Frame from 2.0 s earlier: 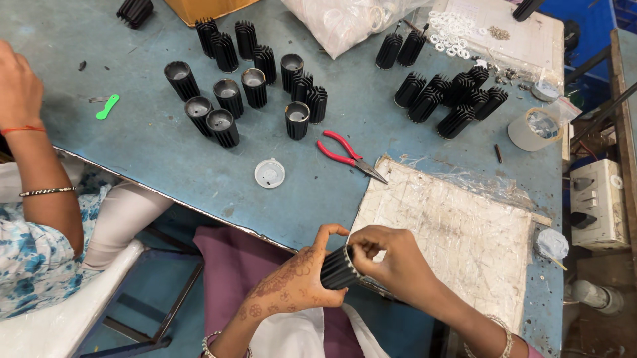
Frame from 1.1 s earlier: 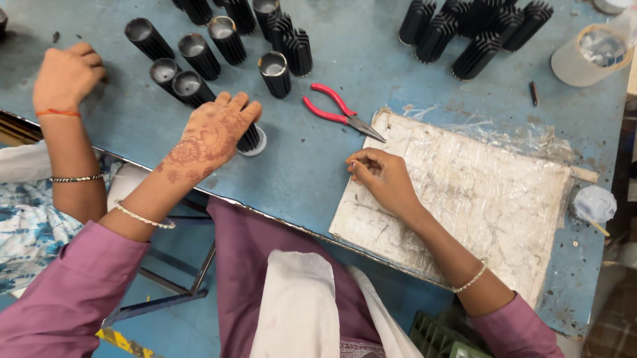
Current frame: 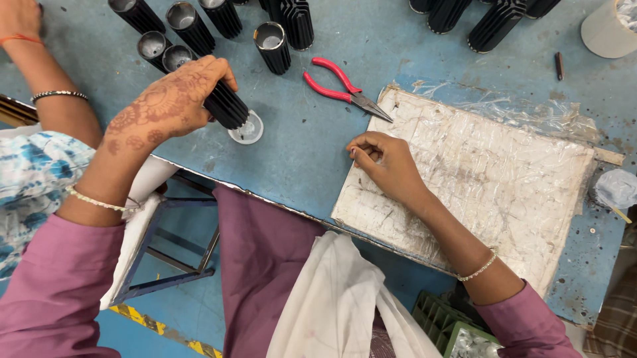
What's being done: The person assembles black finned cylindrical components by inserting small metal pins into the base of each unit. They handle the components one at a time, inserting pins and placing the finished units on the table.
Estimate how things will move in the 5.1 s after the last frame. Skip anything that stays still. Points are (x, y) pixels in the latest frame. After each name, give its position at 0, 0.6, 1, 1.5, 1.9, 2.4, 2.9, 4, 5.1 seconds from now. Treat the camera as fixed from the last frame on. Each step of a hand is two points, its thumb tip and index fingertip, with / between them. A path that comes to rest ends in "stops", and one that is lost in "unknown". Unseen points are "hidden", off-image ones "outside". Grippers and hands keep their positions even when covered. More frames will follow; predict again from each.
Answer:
black finned cylinder: (225, 104) (229, 102) (228, 66) (297, 171) (329, 172) (341, 161) (348, 152) (351, 159) (347, 157)
small metal pin: (352, 151) (361, 147) (366, 145) (367, 145) (368, 146) (369, 147) (376, 140) (376, 145) (372, 143)
left hand: (218, 116)/(229, 86) (217, 107)/(224, 79) (239, 93)/(220, 55) (284, 199)/(306, 152) (336, 198)/(329, 154) (350, 180)/(340, 146) (360, 169)/(344, 137) (362, 176)/(347, 145) (358, 175)/(343, 143)
right hand: (354, 153)/(350, 149) (359, 147)/(356, 144) (368, 141)/(364, 138) (365, 138)/(359, 132) (361, 165)/(355, 155) (370, 145)/(360, 144) (372, 145)/(367, 140) (377, 150)/(373, 150) (373, 148)/(367, 152)

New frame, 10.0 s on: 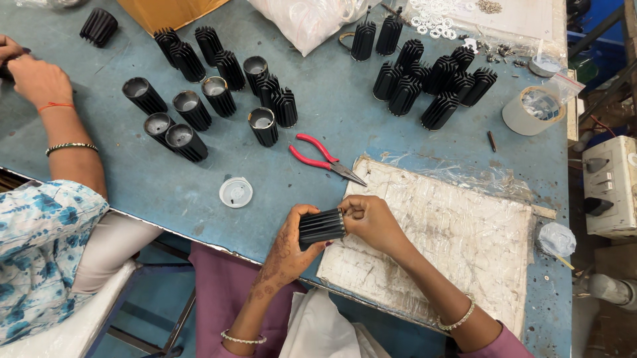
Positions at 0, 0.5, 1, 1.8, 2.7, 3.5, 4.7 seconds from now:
black finned cylinder: (321, 227) (316, 224) (323, 229) (314, 219) (317, 207) (317, 210) (316, 219)
small metal pin: (343, 212) (339, 212) (345, 215) (334, 204) (338, 198) (335, 201) (334, 213)
left hand: (327, 242)/(314, 211) (324, 239)/(308, 209) (326, 244)/(316, 214) (322, 236)/(309, 206) (318, 221)/(323, 200) (330, 225)/(312, 205) (330, 227)/(313, 210)
right hand: (343, 219)/(338, 216) (344, 218)/(336, 218) (340, 223)/(342, 225) (337, 207)/(331, 206) (347, 199)/(339, 197) (343, 203)/(337, 201) (340, 214)/(339, 214)

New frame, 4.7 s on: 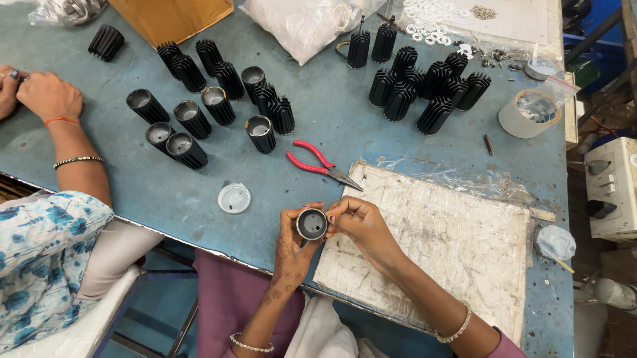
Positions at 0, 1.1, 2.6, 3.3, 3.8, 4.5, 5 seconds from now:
black finned cylinder: (312, 224) (306, 228) (307, 226) (303, 224) (314, 212) (320, 216) (321, 209)
small metal pin: (328, 218) (324, 220) (321, 226) (317, 224) (347, 194) (355, 183) (359, 196)
left hand: (325, 231)/(308, 215) (323, 234)/(307, 214) (321, 228)/(302, 216) (321, 228)/(301, 216) (319, 232)/(323, 203) (304, 233)/(340, 205) (310, 220)/(334, 207)
right hand: (334, 218)/(333, 218) (333, 215)/(322, 220) (327, 225)/(326, 224) (323, 223)/(319, 221) (353, 189)/(349, 192) (364, 176)/(350, 184) (365, 177)/(350, 188)

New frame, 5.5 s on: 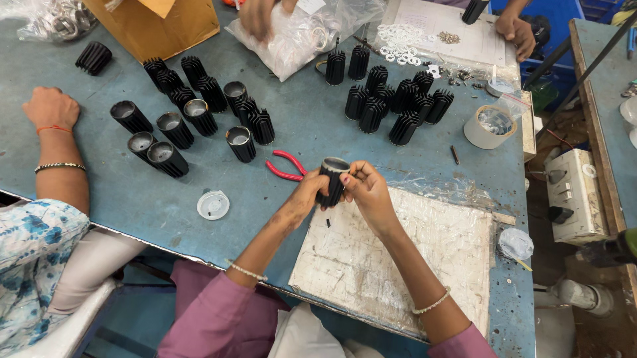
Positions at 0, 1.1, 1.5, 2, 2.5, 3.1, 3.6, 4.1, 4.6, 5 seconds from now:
black finned cylinder: (331, 182) (357, 142) (365, 129) stops
black finned cylinder: (167, 159) (167, 159) (167, 159) (179, 152) (237, 233) (279, 249) (283, 249) (283, 253) (277, 238) (248, 216)
left hand: (326, 186)/(336, 185) (375, 122)/(374, 117) (328, 239)/(330, 227) (199, 153)/(163, 153) (250, 244)/(231, 216) (286, 267)/(289, 231) (286, 266)/(294, 236) (285, 271)/(294, 237) (277, 255)/(282, 225) (254, 239)/(238, 203)
right hand: (346, 175)/(347, 175) (372, 163)/(371, 164) (379, 163)/(376, 164) (378, 164)/(372, 166) (285, 207)/(286, 203) (297, 230)/(300, 227) (311, 230)/(311, 240) (306, 242)/(312, 244) (304, 213)/(301, 230) (271, 196)/(267, 211)

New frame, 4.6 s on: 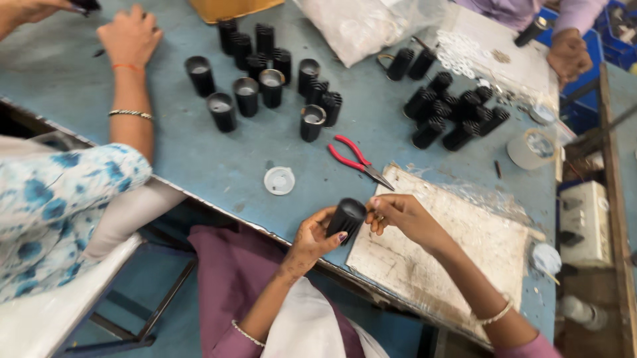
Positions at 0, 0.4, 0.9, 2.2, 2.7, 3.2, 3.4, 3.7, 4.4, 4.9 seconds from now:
black finned cylinder: (345, 221) (324, 196) (281, 171) stops
black finned cylinder: (222, 112) (222, 112) (222, 112) (306, 209) (356, 240) (348, 243) (349, 244) (345, 243) (338, 238) (333, 238)
small metal pin: (370, 205) hidden hidden hidden (369, 224) (360, 230) (360, 231) (357, 231) (352, 228) (349, 233)
left hand: (345, 236)/(346, 209) (329, 218)/(317, 182) (214, 182)/(200, 162) (313, 226)/(304, 185) (357, 260)/(354, 224) (348, 261)/(346, 224) (346, 262)/(344, 221) (338, 263)/(335, 219) (330, 252)/(340, 213) (327, 255)/(335, 214)
right hand: (373, 202)/(363, 216) (345, 180)/(335, 194) (277, 179)/(287, 150) (323, 180)/(319, 178) (366, 232)/(368, 229) (360, 233)/(356, 237) (357, 239)/(355, 239) (360, 235)/(347, 232) (352, 236)/(348, 240) (351, 235)/(348, 243)

